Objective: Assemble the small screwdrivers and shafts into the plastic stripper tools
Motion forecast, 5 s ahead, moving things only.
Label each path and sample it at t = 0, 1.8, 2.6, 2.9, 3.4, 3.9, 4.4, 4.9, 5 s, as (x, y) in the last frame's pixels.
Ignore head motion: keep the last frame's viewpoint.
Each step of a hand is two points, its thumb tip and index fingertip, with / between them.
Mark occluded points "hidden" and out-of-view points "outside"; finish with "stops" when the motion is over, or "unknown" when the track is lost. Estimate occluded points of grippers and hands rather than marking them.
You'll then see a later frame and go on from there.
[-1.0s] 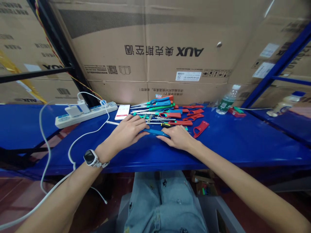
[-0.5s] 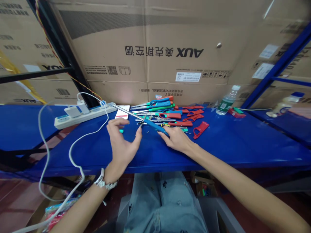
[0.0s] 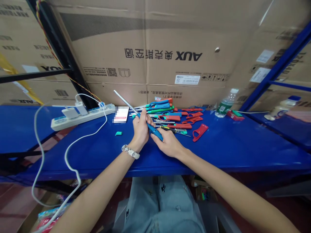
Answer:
left hand: (146, 103)/(147, 121) (155, 117)/(156, 120) (143, 104)/(146, 118) (136, 105)/(143, 120) (132, 109)/(146, 117) (136, 107)/(144, 120) (148, 108)/(148, 120) (148, 110)/(148, 122) (150, 110)/(151, 123)

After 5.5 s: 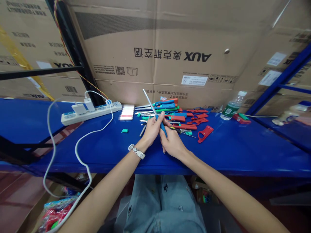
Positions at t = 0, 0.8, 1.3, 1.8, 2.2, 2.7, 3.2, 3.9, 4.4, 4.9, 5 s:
blue long-nozzle lighter tool: (158, 120) (147, 117) (107, 138) (120, 132) (149, 120) (147, 123) (147, 123) (148, 122) (147, 122) (158, 122) (155, 121)
small green plastic collar: (124, 131) (124, 131) (123, 131) (150, 109) (183, 114) (179, 115) (179, 115) (181, 115) (178, 118) hidden hidden
left hand: (167, 111)/(165, 122) (155, 104)/(149, 115) (113, 137)/(107, 147) (127, 131)/(124, 133) (156, 119)/(152, 121) (155, 122)/(152, 123) (155, 123)/(152, 123) (154, 122)/(152, 122) (153, 123)/(150, 124) (158, 122)/(156, 123) (158, 122)/(156, 122)
right hand: (158, 129)/(156, 134) (159, 129)/(161, 139) (125, 131)/(127, 127) (146, 112)/(148, 114) (182, 109)/(184, 114) (176, 112)/(179, 116) (177, 112)/(180, 118) (182, 106)/(182, 117) (174, 111)/(180, 121) (162, 129)/(166, 127) (163, 127)/(165, 127)

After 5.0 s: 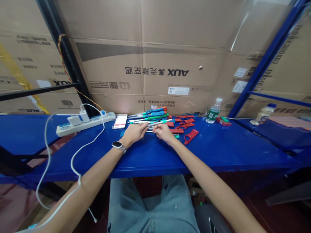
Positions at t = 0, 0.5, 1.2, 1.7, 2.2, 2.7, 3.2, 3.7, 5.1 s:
blue long-nozzle lighter tool: (145, 127) (144, 129) (149, 129) (148, 130) (154, 125) (160, 117) (143, 145) stops
small green plastic collar: hidden hidden (151, 128) (150, 130) (157, 124) (160, 111) (139, 145) stops
black and yellow screwdriver: (163, 134) (163, 134) (163, 134) (163, 134) (163, 134) (163, 134) (163, 134) hidden (151, 117)
left hand: (149, 128)/(147, 129) (148, 129)/(146, 130) (149, 131)/(152, 120) (149, 132)/(152, 121) (149, 132)/(151, 125) (150, 131)/(149, 134) (131, 122)/(130, 132) (147, 134)/(140, 139) (146, 128)/(146, 130)
right hand: (152, 132)/(154, 132) (157, 122)/(160, 125) (151, 124)/(155, 128) (149, 129)/(154, 129) (157, 121)/(159, 121) (153, 125)/(153, 124) (151, 151)/(151, 143) (155, 136)/(152, 135) (146, 120)/(152, 119)

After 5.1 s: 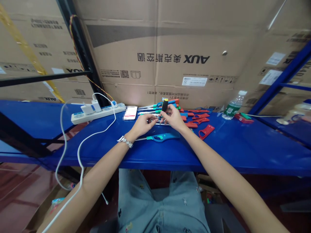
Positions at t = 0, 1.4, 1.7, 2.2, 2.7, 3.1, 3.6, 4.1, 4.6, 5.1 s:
black and yellow screwdriver: (164, 108) (173, 108) (173, 108) (171, 110) (180, 106) (183, 105) (181, 106) (179, 110) stops
left hand: (157, 120)/(157, 122) (158, 126)/(156, 128) (157, 126)/(156, 128) (157, 126)/(156, 129) (168, 129)/(162, 127) (170, 137)/(170, 133) (163, 132)/(163, 134) (167, 117)/(172, 118) (166, 120)/(171, 122) (165, 118)/(170, 121)
right hand: (158, 111)/(163, 111) (165, 108)/(171, 107) (165, 109)/(171, 107) (162, 111)/(166, 107) (172, 105)/(176, 103) (176, 103)/(179, 104) (174, 105)/(178, 107) (172, 111)/(176, 110) (173, 111)/(176, 108) (171, 112)/(175, 111)

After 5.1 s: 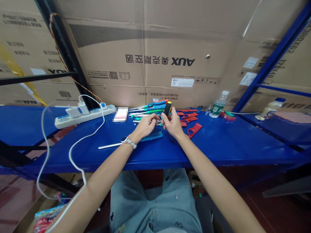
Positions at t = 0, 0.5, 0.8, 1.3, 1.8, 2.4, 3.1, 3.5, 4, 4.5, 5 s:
black and yellow screwdriver: (167, 111) (164, 111) (164, 111) (163, 113) (162, 112) (163, 113) (163, 113) (163, 112) (163, 113) stops
left hand: (155, 119)/(160, 121) (162, 105)/(161, 105) (171, 105)/(166, 104) (167, 104)/(166, 102) (165, 105)/(168, 106) (166, 105)/(168, 107) (166, 104)/(167, 104) (163, 105)/(167, 108) (158, 139)/(157, 135) stops
right hand: (160, 113)/(164, 112) (156, 116)/(159, 112) (154, 118)/(159, 110) (157, 118)/(164, 120) (157, 118)/(160, 120) (158, 118)/(160, 117) (156, 122)/(162, 120) (158, 118)/(158, 116) (155, 118)/(161, 117) (152, 120)/(159, 119) (152, 121)/(160, 119)

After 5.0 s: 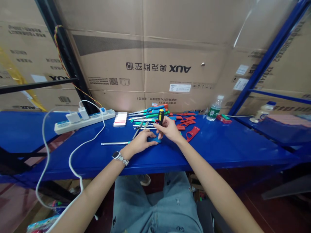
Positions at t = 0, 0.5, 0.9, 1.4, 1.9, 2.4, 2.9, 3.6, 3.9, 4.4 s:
right hand: (152, 126)/(160, 123) (155, 124)/(162, 123) (159, 124)/(158, 124) (155, 123)/(158, 124) (155, 125)/(162, 123) (155, 124)/(161, 124) (157, 126)/(160, 127) (159, 124)/(160, 126) (154, 123)/(160, 124) (153, 126)/(164, 126)

